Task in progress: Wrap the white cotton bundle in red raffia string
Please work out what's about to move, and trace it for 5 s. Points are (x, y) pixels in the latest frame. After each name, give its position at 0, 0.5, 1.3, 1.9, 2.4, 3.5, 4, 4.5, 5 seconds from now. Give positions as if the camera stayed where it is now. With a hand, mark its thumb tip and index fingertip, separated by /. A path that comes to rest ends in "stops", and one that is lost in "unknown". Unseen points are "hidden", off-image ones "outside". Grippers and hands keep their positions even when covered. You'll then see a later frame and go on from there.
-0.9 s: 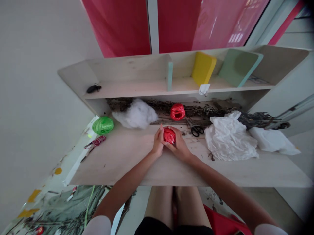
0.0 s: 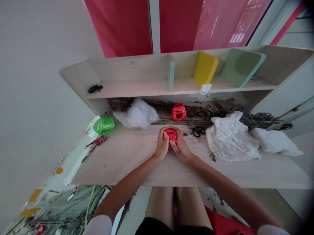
red raffia-wrapped cotton bundle: (171, 136) (170, 136) (168, 139) (166, 134) (165, 135) (169, 133) (168, 134) stops
right hand: (170, 141)/(171, 127) (171, 136)/(169, 129) (168, 140)/(165, 141) (167, 141)/(169, 125) (167, 143)/(167, 128) (169, 140)/(173, 127) (174, 135)/(178, 134) (169, 141)/(174, 140) (177, 137)/(174, 130)

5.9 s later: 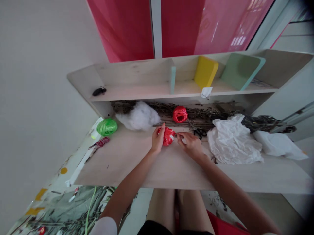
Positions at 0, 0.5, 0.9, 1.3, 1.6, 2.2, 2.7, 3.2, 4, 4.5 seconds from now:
red raffia-wrapped cotton bundle: (168, 136) (170, 139) (170, 137) (171, 139) (169, 137) (169, 139) (171, 138) (169, 137) (171, 136) (160, 132)
left hand: (164, 125)/(166, 128) (168, 128)/(171, 132) (165, 126)/(169, 129) (171, 129)/(173, 132) (164, 126)/(167, 130) (163, 127)/(167, 130) (166, 126)/(169, 131) (164, 126)/(167, 131) (167, 127)/(170, 129) (157, 125)/(161, 124)
right hand: (179, 137)/(177, 136) (175, 139)/(179, 144) (174, 140)/(174, 132) (174, 142)/(174, 137) (173, 142)/(172, 128) (172, 142)/(171, 134) (168, 147)/(171, 128) (169, 146)/(173, 127) (172, 144)/(171, 129) (174, 140)/(178, 127)

